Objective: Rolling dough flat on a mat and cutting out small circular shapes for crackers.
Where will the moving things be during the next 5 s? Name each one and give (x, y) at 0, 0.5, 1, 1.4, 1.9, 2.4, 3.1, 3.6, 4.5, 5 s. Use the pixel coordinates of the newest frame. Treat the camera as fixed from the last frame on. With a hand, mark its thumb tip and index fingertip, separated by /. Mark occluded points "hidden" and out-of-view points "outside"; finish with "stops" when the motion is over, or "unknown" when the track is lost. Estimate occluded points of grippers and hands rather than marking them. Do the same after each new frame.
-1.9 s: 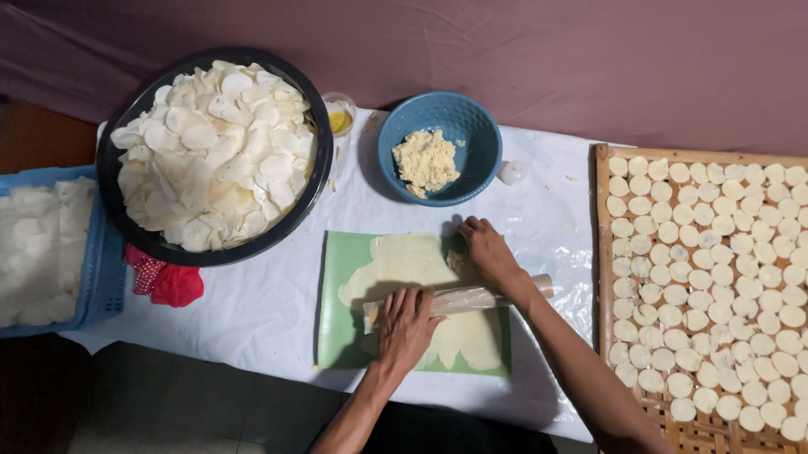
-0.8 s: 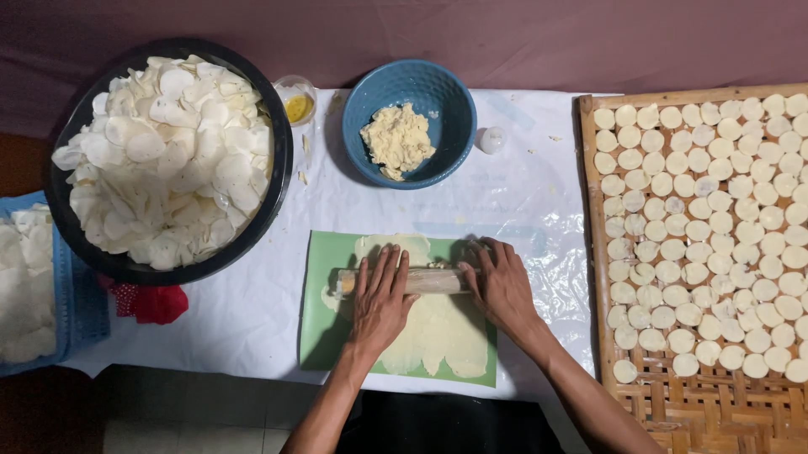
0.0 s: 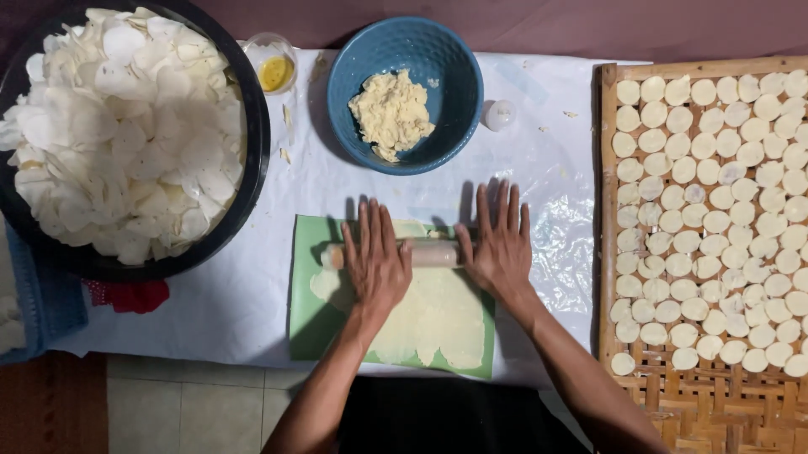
plastic-wrapped rolling pin: (417, 255) (413, 293) (421, 248) (421, 241) (428, 264) (409, 234) (315, 245) (381, 222) (455, 179) (463, 186)
green mat with rolled dough sheet: (394, 298) (394, 298) (394, 298) (394, 298) (394, 298) (400, 294) (460, 262) (468, 270) stops
left hand: (409, 238)/(384, 207) (414, 303)/(390, 269) (417, 232)/(382, 197) (427, 227)/(388, 193) (417, 285)/(395, 255) (395, 266)/(365, 247) (330, 295)/(302, 293) (381, 281)/(353, 270) (447, 210)/(420, 195) (439, 210)/(444, 179)
right hand: (456, 225)/(481, 184) (454, 283)/(476, 238) (450, 207)/(482, 163) (452, 207)/(481, 164) (521, 267)/(536, 233) (502, 281)/(499, 272) (556, 222)/(575, 194) (481, 183)/(467, 164) (499, 204)/(490, 182) (518, 201)/(514, 184)

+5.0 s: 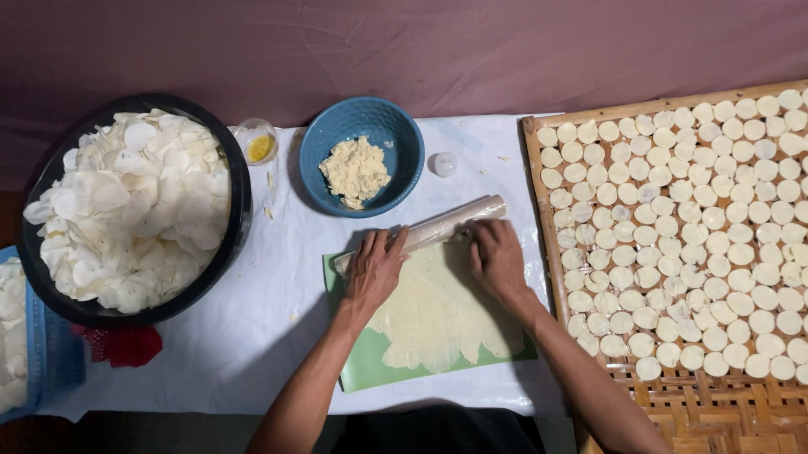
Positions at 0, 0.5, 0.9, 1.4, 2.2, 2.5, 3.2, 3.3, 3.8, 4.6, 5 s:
plastic-wrapped rolling pin: (423, 233) (419, 265) (413, 250) (431, 259) (322, 295) (339, 282) (356, 284) (361, 285) (365, 288) (370, 284) (360, 286)
green mat with rolled dough sheet: (432, 306) (432, 306) (432, 306) (420, 286) (410, 298) stops
large lump of dough: (353, 172) (353, 172) (353, 172) (353, 172) (353, 172) (322, 150) (330, 158) (329, 158) (338, 138) (343, 135) (351, 139)
left hand: (405, 256)/(405, 228) (439, 311)/(416, 274) (427, 271)/(400, 237) (418, 280)/(403, 253) (342, 338)/(331, 340) (352, 328)/(341, 330) (355, 336)/(348, 327) (357, 338)/(345, 326) (357, 340)/(355, 332) (369, 340)/(350, 324) (360, 338)/(353, 330)
right hand: (472, 244)/(468, 230) (472, 246)/(482, 212) (457, 220)/(467, 186) (514, 259)/(516, 252) (378, 164)/(388, 132) (366, 163)/(384, 156) (386, 165)/(385, 136) (374, 174)/(379, 139) (384, 132)/(400, 139) (400, 118)/(411, 120) (404, 127)/(408, 111)

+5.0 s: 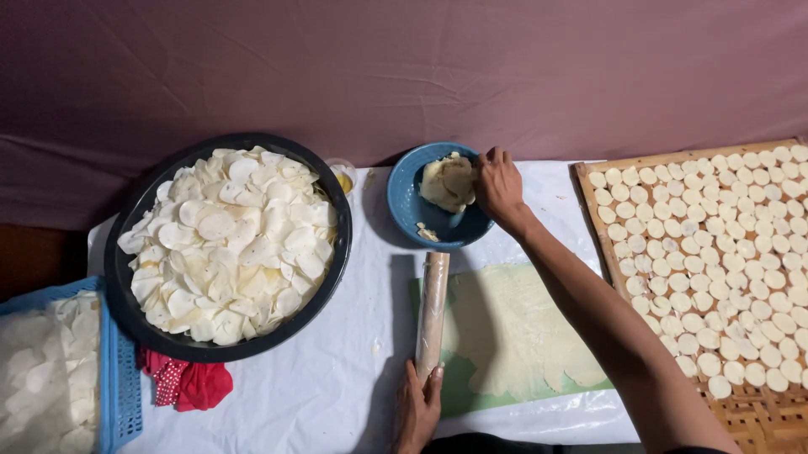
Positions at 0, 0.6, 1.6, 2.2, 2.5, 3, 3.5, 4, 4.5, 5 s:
plastic-wrapped rolling pin: (431, 323) (429, 324) (424, 285) (436, 280) (439, 281) (441, 286) (444, 303) (439, 305) (434, 302) (441, 273)
small piece of dough: (484, 162) (499, 164) (447, 290) (445, 294) (445, 292) (448, 286) stops
left hand: (440, 375)/(424, 369) (438, 373)/(427, 374) (413, 317)/(401, 291) (414, 297)/(430, 269) (410, 295)/(435, 272) (425, 283)/(432, 268) (431, 298)/(415, 270) (428, 304)/(410, 277) (412, 314)/(415, 287) (417, 283)/(418, 261)
right hand: (479, 173)/(483, 160) (502, 165)/(501, 152) (442, 294)/(455, 280) (450, 308)/(453, 303) (451, 316)/(450, 301) (490, 255)/(499, 236) (492, 288)/(505, 255) (487, 296)/(505, 262) (485, 289)/(502, 260) (484, 240)/(506, 216)

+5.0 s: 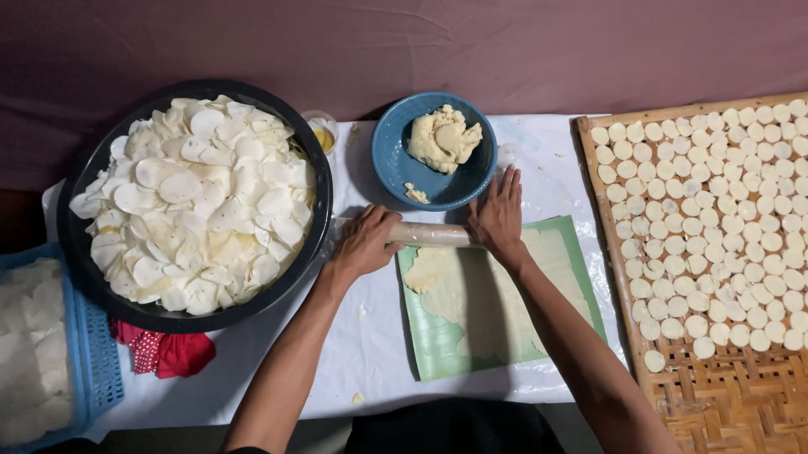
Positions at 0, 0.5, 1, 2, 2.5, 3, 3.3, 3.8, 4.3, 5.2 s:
plastic-wrapped rolling pin: (423, 235) (415, 249) (412, 253) (416, 253) (419, 276) (419, 274) (422, 280) (430, 277) (429, 311) (442, 272)
left hand: (398, 246)/(399, 223) (402, 258)/(386, 230) (404, 275)/(383, 242) (402, 236)/(378, 209) (408, 285)/(386, 259) (403, 266)/(385, 238) (409, 288)/(389, 259) (397, 250)/(374, 221) (420, 331)/(401, 298) (407, 249)/(394, 219)
right hand: (469, 199)/(493, 174) (459, 235)/(481, 198) (458, 253)/(482, 215) (458, 221)/(484, 188) (465, 264)/(484, 225) (463, 245)/(479, 207) (471, 265)/(487, 229) (463, 221)/(486, 188) (477, 287)/(494, 251) (477, 246)/(501, 206)

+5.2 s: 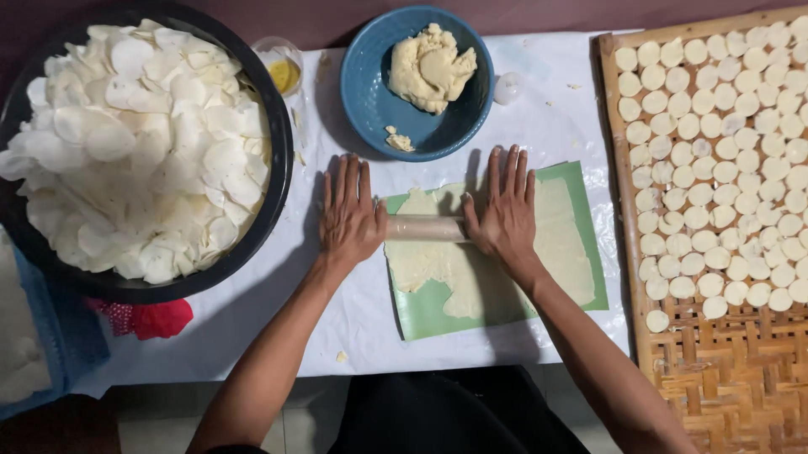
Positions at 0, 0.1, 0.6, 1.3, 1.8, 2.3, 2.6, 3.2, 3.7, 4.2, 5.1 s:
plastic-wrapped rolling pin: (420, 228) (422, 231) (422, 247) (434, 263) (427, 273) (427, 226) (427, 242) (429, 245) (423, 244) (382, 213) (388, 216)
green mat with rolled dough sheet: (492, 250) (492, 250) (492, 250) (492, 250) (492, 250) (486, 189) (493, 180) stops
left hand: (381, 201)/(365, 165) (381, 215)/(372, 179) (388, 234)/(368, 197) (394, 262)/(383, 228) (395, 291)/(395, 261) (389, 193)/(366, 162) (397, 219)/(371, 187) (409, 246)/(379, 209) (387, 288)/(368, 263) (365, 268)/(337, 253) (367, 269)/(346, 256)
right hand: (463, 199)/(496, 150) (463, 215)/(494, 162) (472, 243)/(496, 203) (483, 251)/(497, 213) (491, 280)/(487, 247) (479, 161)/(490, 137) (469, 199)/(497, 155) (476, 216)/(495, 176) (496, 195)/(510, 164) (452, 24)/outside (458, 51)/(458, 38)

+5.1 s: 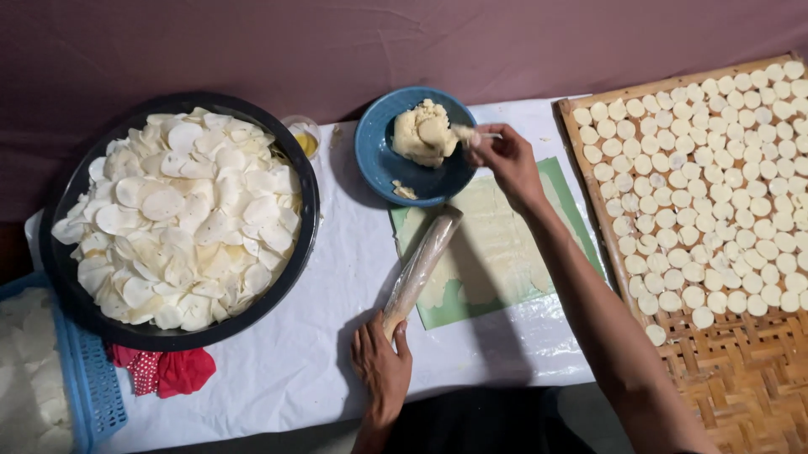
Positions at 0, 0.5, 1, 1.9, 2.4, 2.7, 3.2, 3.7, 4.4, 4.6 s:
plastic-wrapped rolling pin: (418, 275) (420, 270) (474, 286) (481, 275) (481, 267) (479, 290) (473, 256) (475, 288) (481, 301) (479, 309)
small piece of dough: (467, 135) (452, 299) (459, 300) (473, 303) stops
left hand: (403, 324)/(382, 314) (409, 323)/(387, 303) (427, 328)/(421, 303) (449, 252)/(420, 224) (444, 239)/(408, 217) (458, 298)/(429, 265) (450, 269)/(426, 253) (440, 306)/(423, 276) (443, 294)/(423, 282) (449, 312)/(430, 287)
right hand: (474, 142)/(471, 132) (464, 309)/(462, 291) (485, 314)/(482, 301) (488, 240)/(514, 204) (484, 224)/(513, 189) (490, 280)/(516, 241) (482, 202)/(517, 169) (496, 281)/(515, 242) (511, 287)/(514, 258) (493, 272)/(509, 239)

